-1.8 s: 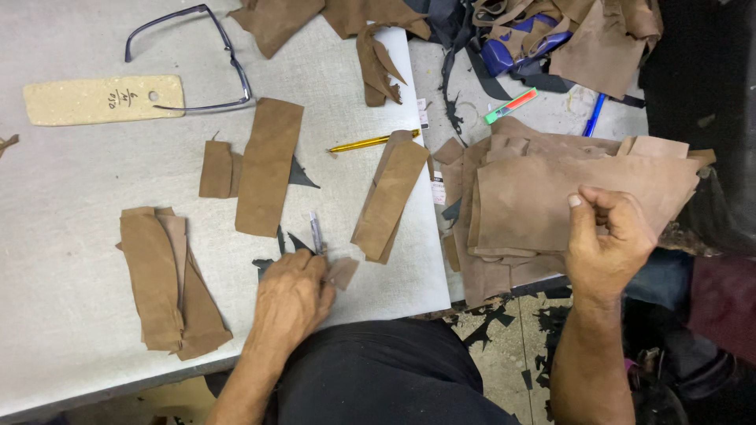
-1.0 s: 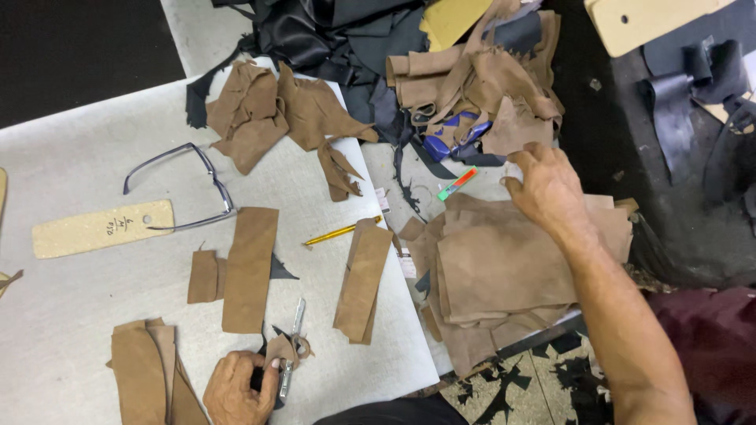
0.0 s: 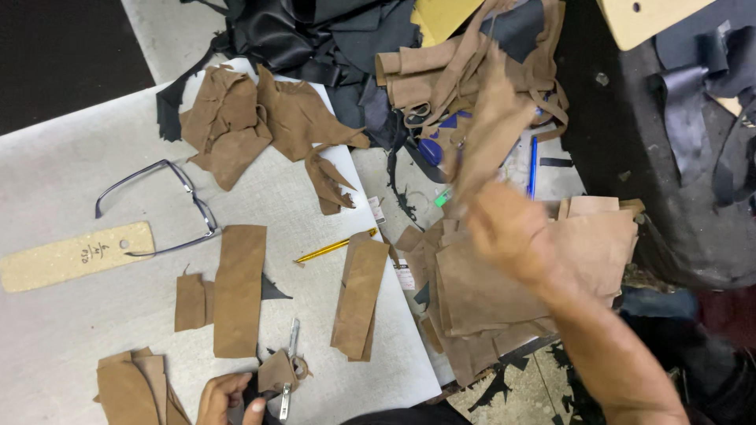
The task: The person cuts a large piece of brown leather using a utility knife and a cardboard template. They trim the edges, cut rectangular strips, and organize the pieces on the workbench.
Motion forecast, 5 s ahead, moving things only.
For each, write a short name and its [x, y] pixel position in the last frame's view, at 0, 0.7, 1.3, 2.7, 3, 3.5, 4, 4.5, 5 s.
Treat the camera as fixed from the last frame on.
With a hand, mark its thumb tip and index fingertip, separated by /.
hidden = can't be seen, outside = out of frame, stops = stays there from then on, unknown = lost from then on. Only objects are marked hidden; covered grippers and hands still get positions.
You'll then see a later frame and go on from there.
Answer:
large ragged brown leather piece: [490, 136] [357, 348] outside outside outside outside outside stops
small rectangular cardboard template: [78, 256] [78, 256] [78, 256] [78, 256] [78, 256] [78, 256] [78, 256] [78, 256] [104, 232]
left hand: [271, 391]/[253, 373] [311, 409]/[315, 382] outside outside outside outside outside outside outside
right hand: [477, 215]/[475, 205] [467, 119]/[466, 104] [398, 206]/[384, 188] outside [109, 321]/[89, 305] outside/[144, 423] [129, 386]/[115, 371] [155, 278]/[145, 267] [168, 209]/[159, 201]

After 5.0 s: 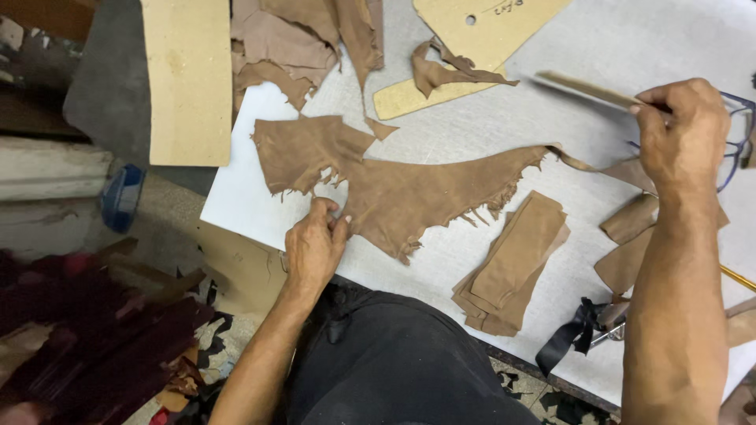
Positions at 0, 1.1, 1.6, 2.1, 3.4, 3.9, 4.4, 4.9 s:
slim metal utility knife: [610, 334] [610, 334] [610, 334] [610, 334] [610, 334] [610, 334] [641, 304] [550, 297]
small rectangular cardboard template: [591, 92] [404, 256] [512, 164] [583, 72] stops
left hand: [346, 219]/[336, 215] [338, 220]/[336, 212] [341, 220]/[340, 213] [318, 193]/[309, 187] [329, 200]/[319, 205] [321, 199]/[311, 207] [333, 200]/[328, 198] [321, 146]/[293, 128]
right hand: [636, 119]/[643, 107] [427, 265]/[427, 263] [558, 187]/[556, 187] [520, 169]/[536, 155] [535, 253]/[539, 245] [712, 317]/[717, 305] [637, 304]/[651, 299] [598, 259]/[606, 244]

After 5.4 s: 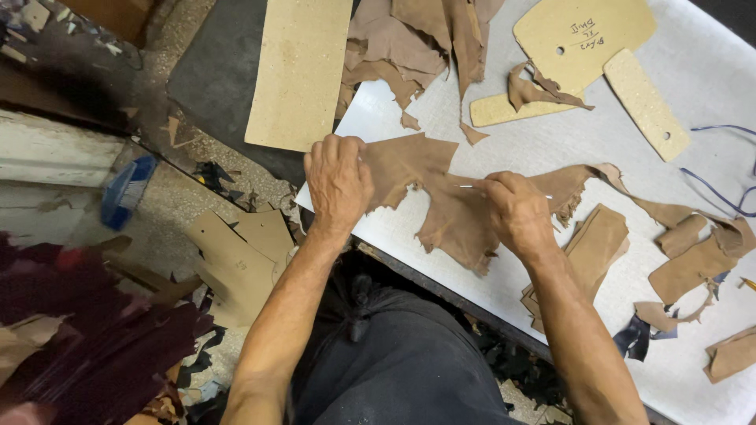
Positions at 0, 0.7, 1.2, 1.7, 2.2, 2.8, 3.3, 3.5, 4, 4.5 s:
large ragged brown leather piece: [458, 215] [474, 218] [447, 244] [407, 198] [428, 204] [459, 205] [581, 293] outside outside hidden
slim metal utility knife: [487, 189] [493, 160] [520, 243] [568, 249] [540, 205] [532, 239] [622, 312] [658, 342] [750, 418] [716, 368]
long thin brown leather trimming: hidden hidden hidden hidden hidden [608, 204] [608, 204] [608, 204] [573, 191] [402, 176]
left hand: [364, 159]/[363, 151] [435, 215]/[411, 171] [419, 225]/[416, 180] [361, 226]/[353, 186] [497, 192]/[488, 181] [467, 203]/[457, 186] [583, 277]/[589, 263] [546, 251]/[550, 242] [506, 184]/[494, 173] [302, 179]/[302, 173]
right hand: [488, 196]/[476, 183] [509, 183]/[498, 161] [495, 245]/[496, 234] [546, 254]/[548, 235] [517, 216]/[519, 208] [514, 251]/[510, 236] [628, 308]/[624, 302] outside [686, 386]/[698, 385] [652, 338]/[654, 333]

